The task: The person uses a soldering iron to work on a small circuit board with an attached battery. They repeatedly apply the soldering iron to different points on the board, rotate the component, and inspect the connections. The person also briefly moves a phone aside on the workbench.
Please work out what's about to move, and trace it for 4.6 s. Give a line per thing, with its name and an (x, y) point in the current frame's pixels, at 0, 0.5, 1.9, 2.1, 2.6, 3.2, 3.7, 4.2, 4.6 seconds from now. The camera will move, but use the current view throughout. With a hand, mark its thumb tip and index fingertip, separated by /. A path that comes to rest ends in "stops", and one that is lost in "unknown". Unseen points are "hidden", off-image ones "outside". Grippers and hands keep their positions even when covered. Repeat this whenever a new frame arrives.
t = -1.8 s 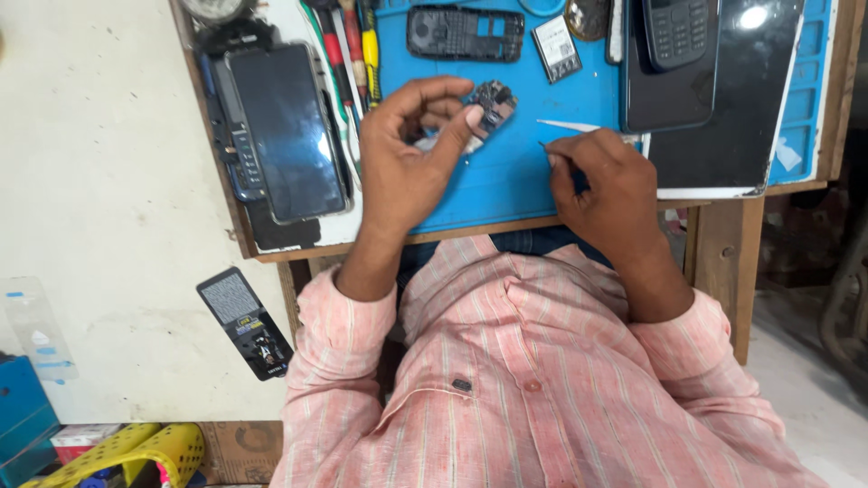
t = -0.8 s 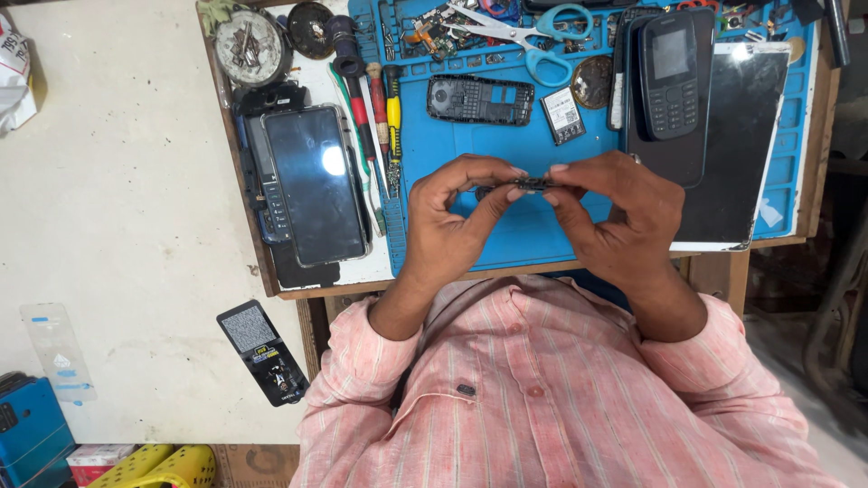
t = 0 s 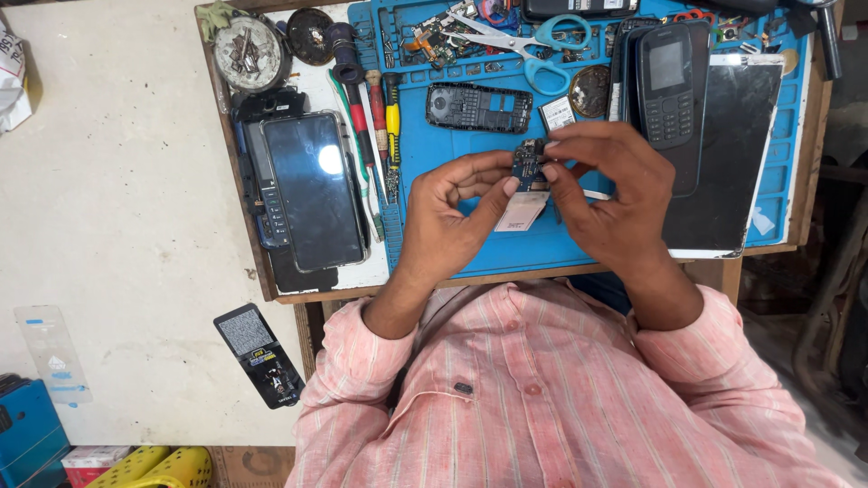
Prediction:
small circuit board with attached white panel: (525, 179) (530, 184) (526, 200) (525, 202) (526, 203) (526, 203) (523, 207) (526, 208) (539, 201)
left hand: (515, 185)/(516, 157) (521, 196)/(522, 165) (524, 193)/(526, 168) (521, 192)/(526, 173) (521, 191)/(525, 174) (521, 189)/(526, 174) (516, 183)/(523, 176) (518, 187)/(525, 175) (509, 186)/(525, 166)
right hand: (546, 163)/(557, 148) (538, 169)/(545, 166) (536, 168)/(540, 160) (531, 172)/(534, 160) (533, 171)/(533, 161) (534, 170)/(534, 159) (536, 168)/(532, 160) (536, 170)/(533, 161) (546, 158)/(546, 156)

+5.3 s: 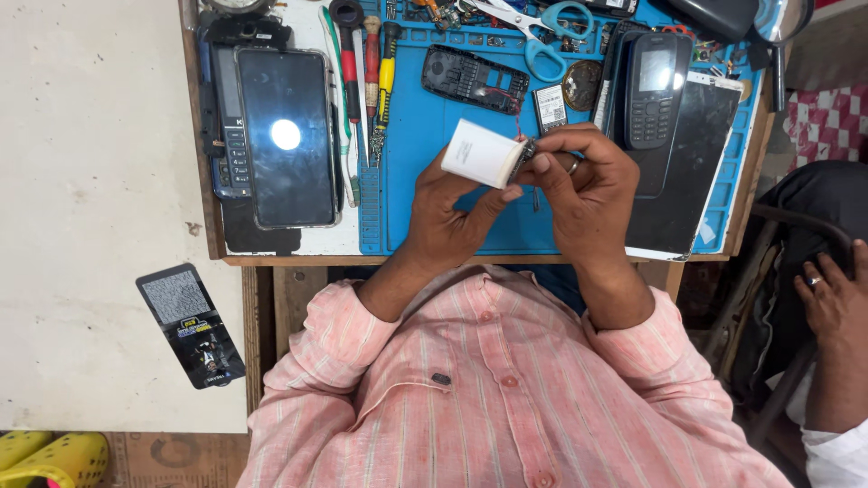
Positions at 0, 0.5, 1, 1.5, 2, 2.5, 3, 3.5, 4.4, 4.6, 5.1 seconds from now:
small circuit board with attached white panel: (505, 160) (509, 149) (522, 156) (528, 162) (524, 159) (525, 154) (506, 137) (429, 140) (465, 145) stops
left hand: (519, 190)/(516, 155) (508, 189)/(497, 178) (516, 202)/(511, 183) (520, 209)/(516, 185) (518, 205)/(512, 184) (516, 198)/(506, 188) (511, 187)/(495, 161) (455, 177)/(442, 156) (470, 186)/(451, 166) stops
right hand: (537, 156)/(540, 148) (528, 168)/(540, 175) (539, 167)/(539, 182) (540, 168)/(548, 190) (540, 172)/(541, 186) (545, 172)/(542, 184) (533, 160)/(531, 169) (564, 189)/(561, 175) (559, 189)/(561, 180) (555, 183)/(561, 179) (549, 183)/(558, 172)

